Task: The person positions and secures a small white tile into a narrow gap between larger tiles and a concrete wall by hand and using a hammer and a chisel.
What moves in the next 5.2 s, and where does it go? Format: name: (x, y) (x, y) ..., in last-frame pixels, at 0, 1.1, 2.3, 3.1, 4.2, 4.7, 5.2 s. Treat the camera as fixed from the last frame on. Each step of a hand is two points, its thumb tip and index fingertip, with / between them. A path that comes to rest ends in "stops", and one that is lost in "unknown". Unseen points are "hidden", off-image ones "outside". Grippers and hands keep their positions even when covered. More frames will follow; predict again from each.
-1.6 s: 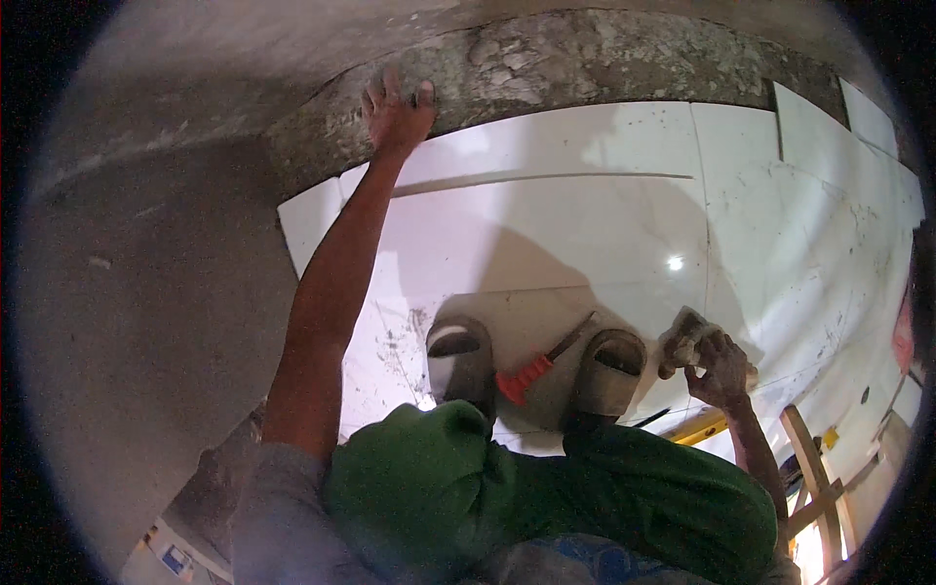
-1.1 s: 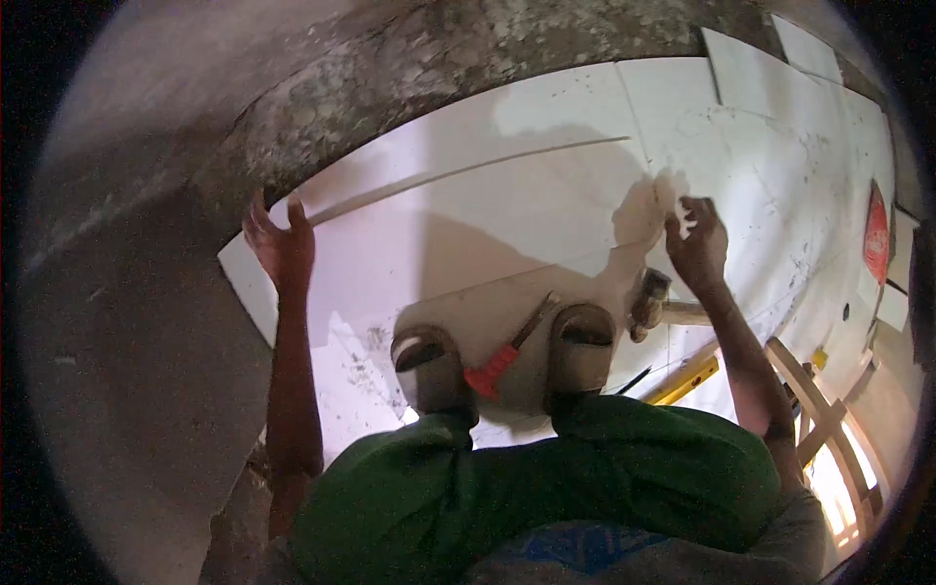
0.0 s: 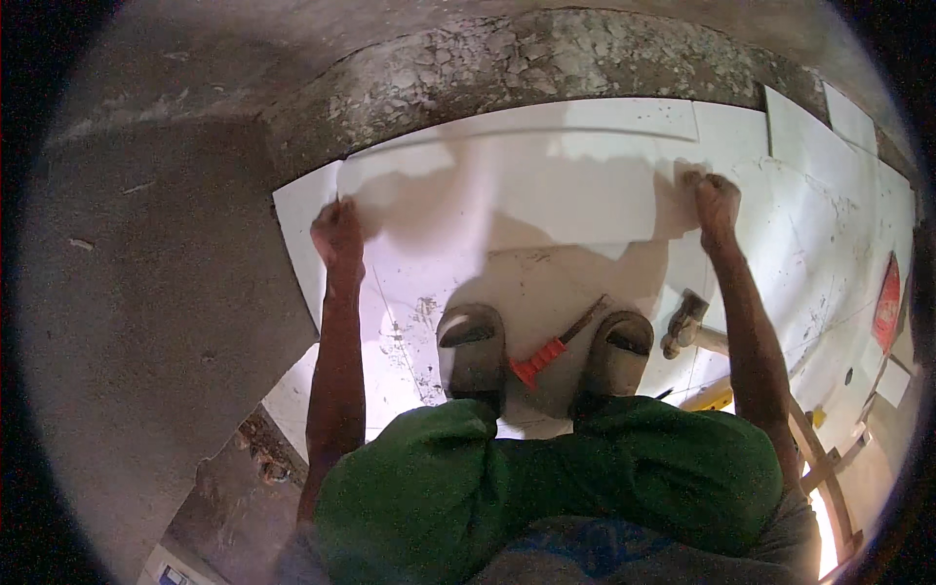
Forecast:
long white tile: (519, 187) (504, 67) (516, 65) (520, 67) (513, 65) (514, 58) (495, 71)
left hand: (353, 196)/(359, 204) (334, 114)/(339, 114) (338, 132)/(338, 118) (339, 127)/(338, 119) (340, 117)/(344, 107) (346, 111)/(344, 101) (323, 127)/(337, 120)
right hand: (697, 172)/(700, 179) (686, 80)/(686, 56) (683, 88)/(682, 70) (692, 85)/(686, 74) (697, 85)/(687, 66) (703, 81)/(698, 66) (689, 87)/(675, 68)

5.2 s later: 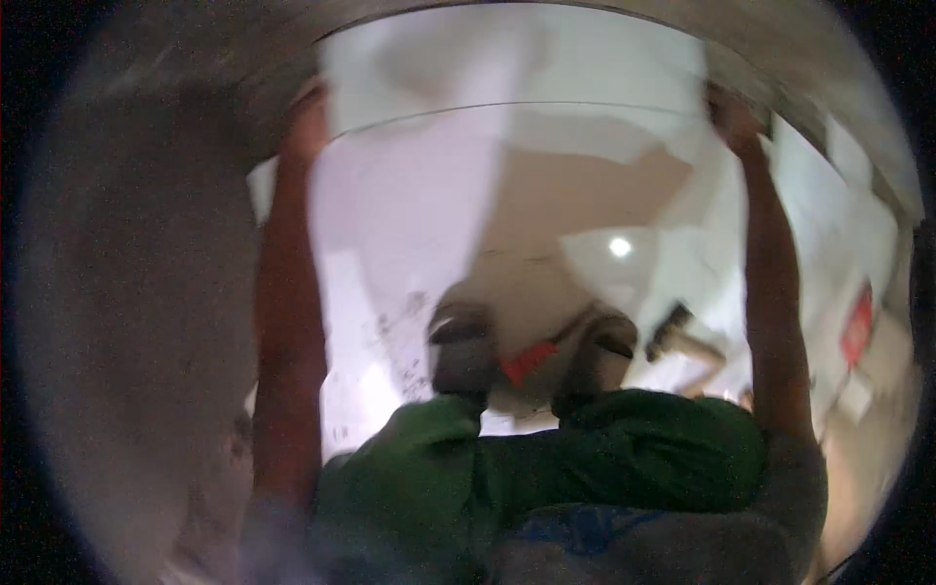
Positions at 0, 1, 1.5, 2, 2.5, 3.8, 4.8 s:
long white tile: (519, 53) (552, 46) (536, 44) (536, 51) (558, 58) (537, 55) (541, 51)
left hand: (325, 90)/(340, 84) (349, 79)/(357, 69) (368, 77)/(369, 68) (349, 90)/(348, 74) (353, 77)/(353, 68) stops
right hand: (713, 106)/(703, 84) (727, 104)/(721, 90) (737, 102)/(728, 89) (727, 109)/(723, 88) (720, 115)/(722, 95) (725, 99)/(716, 88) (723, 104)/(717, 83)

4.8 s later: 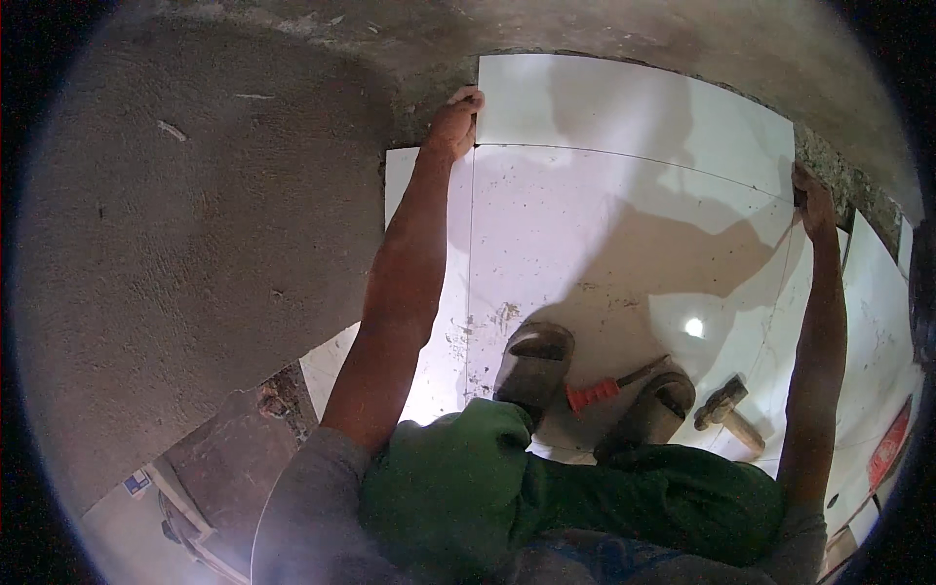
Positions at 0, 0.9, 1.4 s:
long white tile: (646, 111) (643, 105) (621, 107)
left hand: (479, 97)/(480, 93) (486, 96)/(490, 108) (460, 115)/(455, 119)
right hand: (796, 183)/(793, 161) (802, 173)/(795, 169) (776, 160)/(767, 160)

